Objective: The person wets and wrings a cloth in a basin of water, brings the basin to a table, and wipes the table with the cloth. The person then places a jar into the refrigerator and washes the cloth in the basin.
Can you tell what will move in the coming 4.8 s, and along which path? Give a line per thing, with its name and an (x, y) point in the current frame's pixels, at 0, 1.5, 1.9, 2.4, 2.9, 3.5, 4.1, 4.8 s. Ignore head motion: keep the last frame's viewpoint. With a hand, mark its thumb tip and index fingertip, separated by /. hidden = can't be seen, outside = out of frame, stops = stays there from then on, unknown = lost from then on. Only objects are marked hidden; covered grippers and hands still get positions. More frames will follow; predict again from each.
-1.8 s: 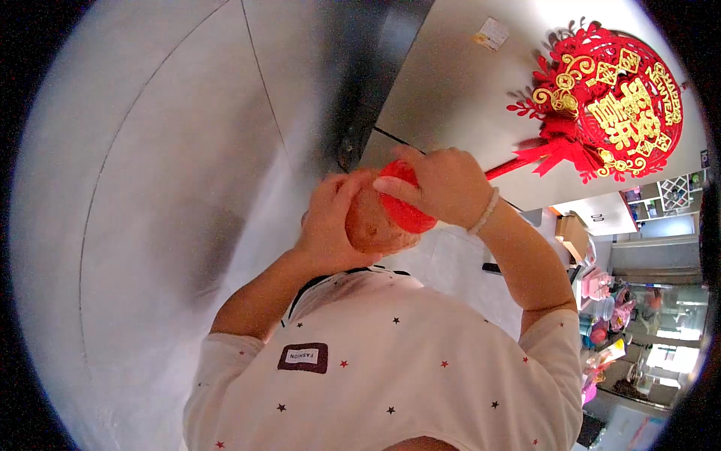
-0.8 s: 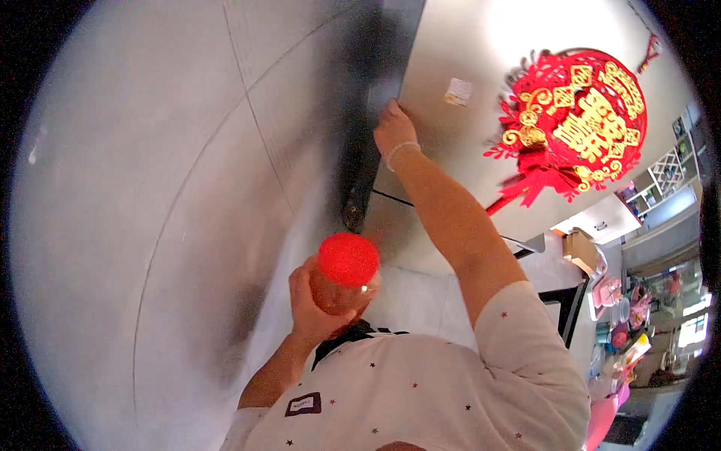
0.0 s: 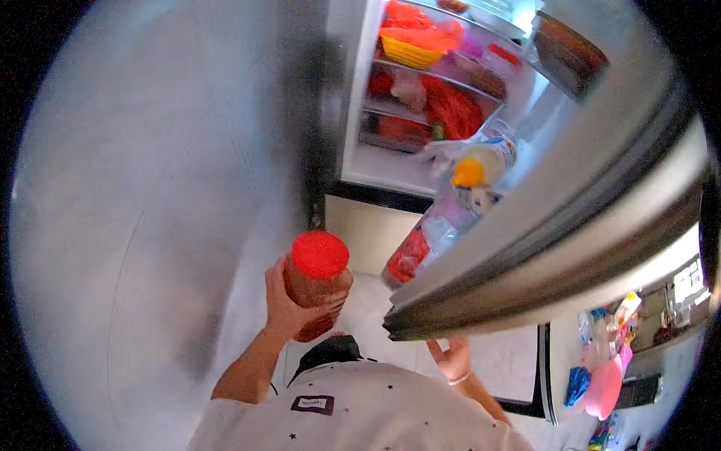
clear jar of chili sauce with red lid: (318, 284) outside (420, 34) (417, 98) (397, 126) (389, 129) stops
refrigerator door with red decoration: (552, 214) (575, 222) (563, 251) (551, 256) (564, 262) (546, 217) stops
left hand: (327, 303)/(288, 256) outside (421, 4)/outside (418, 98)/(409, 67) (399, 138)/(387, 108) (392, 147)/(373, 120) (413, 183)/(414, 189) (419, 175)/(420, 181)
right hand: (433, 342)/(435, 330) (507, 357)/(507, 363) (510, 361)/(512, 368) (507, 362)/(513, 370) (505, 364)/(502, 372) (438, 218)/(441, 216) (455, 169)/(451, 161) (419, 208)/(413, 209)

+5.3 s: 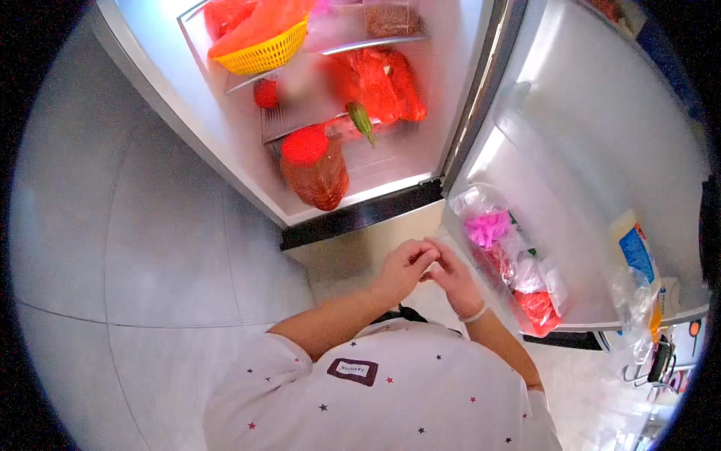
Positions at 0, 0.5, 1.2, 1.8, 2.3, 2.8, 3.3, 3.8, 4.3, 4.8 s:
left hand: (434, 252)/(437, 252) (427, 241)/(432, 246) (418, 249)/(421, 248) (437, 257)/(426, 286) (439, 257)/(436, 252) (435, 247)/(435, 239) (442, 250)/(442, 244) (441, 271)/(440, 265) (336, 191)/(284, 179) (331, 181)/(287, 157)
right hand: (432, 265)/(428, 242) (436, 261)/(429, 250) (435, 265)/(434, 261) (442, 275)/(444, 269) (460, 249)/(443, 240) (444, 235)/(441, 254) (460, 228)/(441, 251) (438, 254)/(437, 267) (436, 249)/(433, 260) (447, 252)/(441, 270)

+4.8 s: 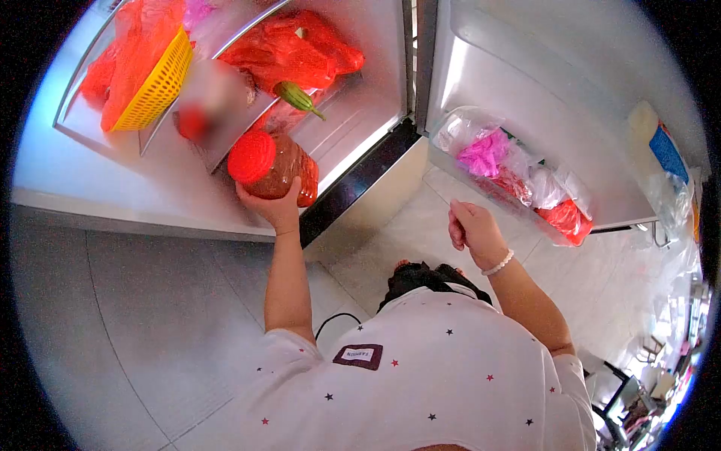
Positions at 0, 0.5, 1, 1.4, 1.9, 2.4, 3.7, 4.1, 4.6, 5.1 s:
clear jar of chili sauce with red lid: (274, 168) (337, 195) (512, 153) (530, 156) (515, 158) (514, 153) hidden hidden hidden hidden
refrigerator door with red decoration: (558, 90) (558, 90) (558, 90) (558, 90) (568, 94) (581, 82) (561, 104) (561, 104) (487, 56) (471, 52)
left hand: (296, 178)/(239, 178) (354, 224)/(279, 185) (540, 197)/(484, 119) (560, 191)/(533, 142) (475, 241)/(454, 215) (519, 216)/(499, 216) (598, 198)/(592, 195) (611, 179)/(609, 173) (463, 106)/(456, 110) (444, 92)/(434, 96)
right hand: (453, 201)/(455, 222) (499, 216)/(497, 238) (569, 246)/(562, 263) (608, 262)/(599, 272) (635, 210)/(628, 194) (631, 211)/(622, 203) (639, 193)/(603, 176) (654, 199)/(626, 173) (647, 170)/(627, 160) (628, 170)/(612, 161)

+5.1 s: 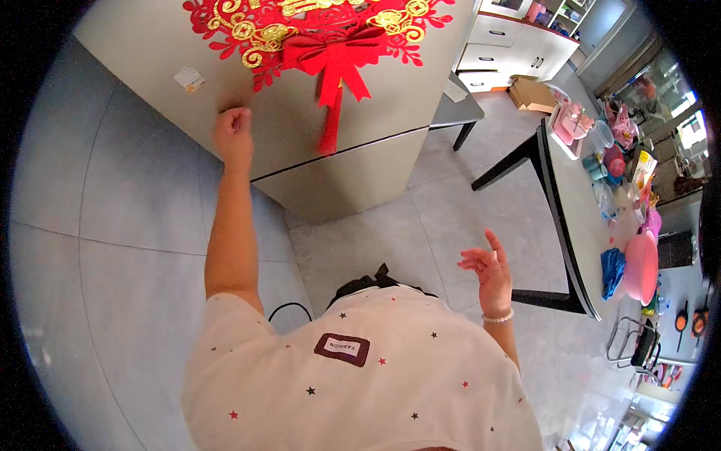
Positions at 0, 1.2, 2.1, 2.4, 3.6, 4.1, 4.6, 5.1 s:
refrigerator door with red decoration: (293, 73) (380, 53) stops
blue cloth: (612, 273) (612, 273) (612, 273) (612, 273) (673, 262) (636, 259) (643, 270) (669, 265)
left hand: (246, 111)/(243, 113) (583, 343)/(582, 341) (637, 272)/(634, 273) (621, 268)/(618, 268) (683, 255)/(680, 251) (634, 270)/(633, 267) (645, 270)/(645, 262) (663, 249)/(663, 243)
right hand: (496, 252)/(485, 233) (589, 346)/(583, 346) (659, 274)/(656, 275) (634, 260)/(636, 254) (672, 265)/(680, 255) (635, 284)/(633, 274) (651, 266)/(650, 265) (683, 263)/(684, 261)

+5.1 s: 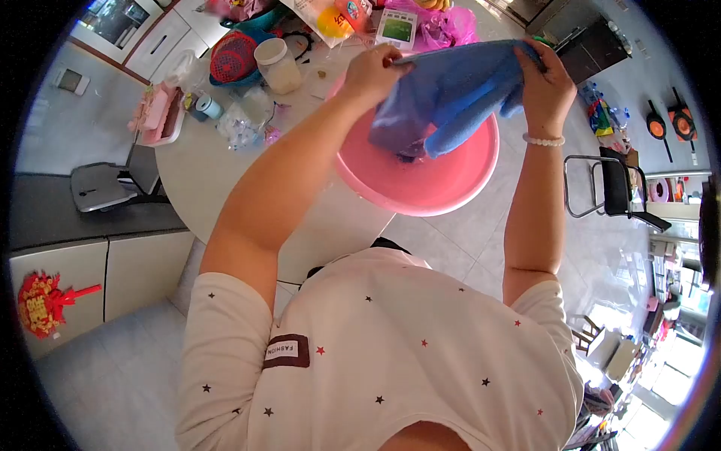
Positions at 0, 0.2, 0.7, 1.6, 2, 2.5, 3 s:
blue cloth: (448, 96) (429, 100) (402, 135) (430, 140) (409, 143) (406, 147) (269, 177)
left hand: (409, 71)/(399, 60) (401, 75)/(394, 67) (375, 177)/(383, 173) (432, 128)/(436, 111) (409, 114)/(420, 130) (419, 117)/(411, 117) (179, 186)/(176, 176)
right hand: (511, 47)/(518, 41) (491, 86)/(492, 83) (406, 174)/(402, 171) (437, 131)/(418, 122) (406, 136)/(413, 142) (395, 151)/(404, 141) (301, 172)/(290, 152)

